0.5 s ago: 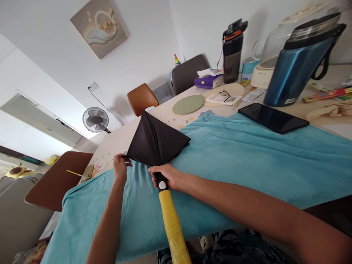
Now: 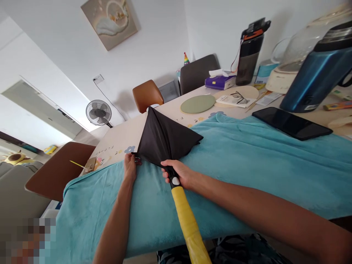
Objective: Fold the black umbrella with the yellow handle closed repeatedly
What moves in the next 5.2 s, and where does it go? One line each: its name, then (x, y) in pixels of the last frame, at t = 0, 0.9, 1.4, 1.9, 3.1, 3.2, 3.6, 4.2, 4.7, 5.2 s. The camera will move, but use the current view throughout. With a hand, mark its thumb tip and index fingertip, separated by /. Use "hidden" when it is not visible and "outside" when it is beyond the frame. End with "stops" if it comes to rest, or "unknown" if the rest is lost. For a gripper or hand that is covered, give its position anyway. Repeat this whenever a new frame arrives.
left hand: (135, 154)/(134, 154) (136, 157)/(138, 154) (162, 143)/(165, 140) (169, 153)/(169, 154) (175, 126)/(180, 123) (168, 127)/(173, 124) (162, 119)/(168, 115) (129, 149)/(130, 146) (130, 156)/(132, 152) (127, 157)/(130, 152)
right hand: (161, 163)/(165, 166) (162, 161)/(164, 163) (165, 155)/(165, 157) (164, 157)/(166, 159) (161, 167)/(163, 168) (161, 167)/(163, 168) (161, 168)/(163, 168) (161, 157)/(165, 164) (162, 159)/(165, 165) (161, 162)/(165, 165)

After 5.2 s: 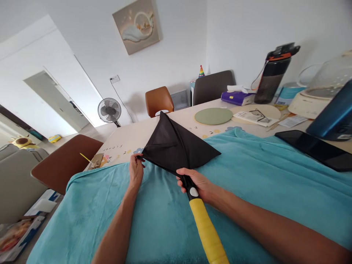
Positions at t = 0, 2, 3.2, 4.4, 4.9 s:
black umbrella with yellow handle: (184, 170) (188, 166) (187, 177) (182, 170) (180, 172)
left hand: (139, 159)/(142, 155) (171, 137)/(180, 138) (208, 148)/(215, 148) (143, 149)/(141, 147) (144, 147)/(142, 145)
right hand: (177, 171)/(181, 174) (179, 167)/(177, 166) (179, 177)/(180, 176) (176, 168)/(176, 172) (176, 172)/(177, 173)

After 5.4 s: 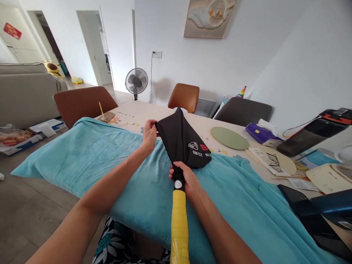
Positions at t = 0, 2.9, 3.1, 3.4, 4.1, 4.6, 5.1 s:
left hand: (158, 126)/(158, 124) (184, 143)/(185, 145) (181, 139)/(183, 145) (180, 136)/(184, 142) (199, 141)/(204, 144) (203, 147)/(205, 150) (160, 130)/(164, 130)
right hand: (174, 162)/(175, 164) (170, 161)/(168, 165) (169, 160)/(165, 160) (166, 156)/(168, 158) stops

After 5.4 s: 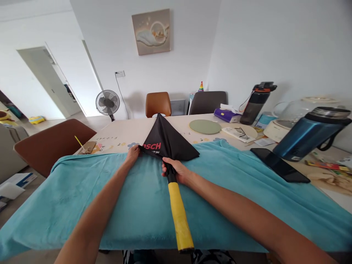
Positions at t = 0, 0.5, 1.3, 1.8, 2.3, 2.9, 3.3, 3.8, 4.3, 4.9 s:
black umbrella with yellow handle: (169, 163) (170, 163) (170, 162) (182, 158) (174, 163) (172, 166) (172, 166) (174, 166) (170, 167) (173, 166)
left hand: (140, 150)/(142, 150) (137, 149)/(140, 148) (144, 146)/(150, 143) unknown
right hand: (163, 159)/(165, 164) (165, 160)/(167, 164) (166, 159)/(169, 162) (178, 149)/(176, 151) (170, 158)/(170, 160) (166, 165)/(167, 164) (167, 165)/(168, 165) (166, 164)/(167, 165) stops

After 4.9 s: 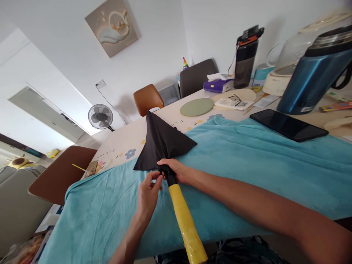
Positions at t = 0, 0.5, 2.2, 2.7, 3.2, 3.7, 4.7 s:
left hand: (161, 177)/(161, 174) (162, 177)/(168, 173) (161, 140)/(169, 145) (177, 138)/(182, 135) (174, 125)/(179, 123) (130, 155)/(132, 153) (132, 163)/(134, 162)

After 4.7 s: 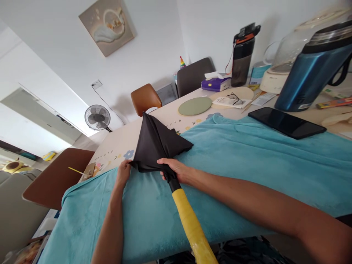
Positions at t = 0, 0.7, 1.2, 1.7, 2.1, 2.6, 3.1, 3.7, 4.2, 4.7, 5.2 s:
black umbrella with yellow handle: (167, 169) (166, 165) (167, 163) (167, 167) (166, 169) (168, 169) (167, 168) (166, 167) (167, 165) (167, 161) (168, 163)
left hand: (131, 165)/(133, 163) (158, 150)/(158, 142) unknown
right hand: (158, 162)/(161, 164) (158, 158)/(159, 161) (159, 152)/(159, 158) (156, 164)/(159, 167) (160, 165)/(160, 165) (157, 164)/(159, 166) (158, 165)/(159, 166) (157, 162)/(160, 164) (158, 161)/(162, 162) (159, 154)/(158, 158) (159, 158)/(161, 159)

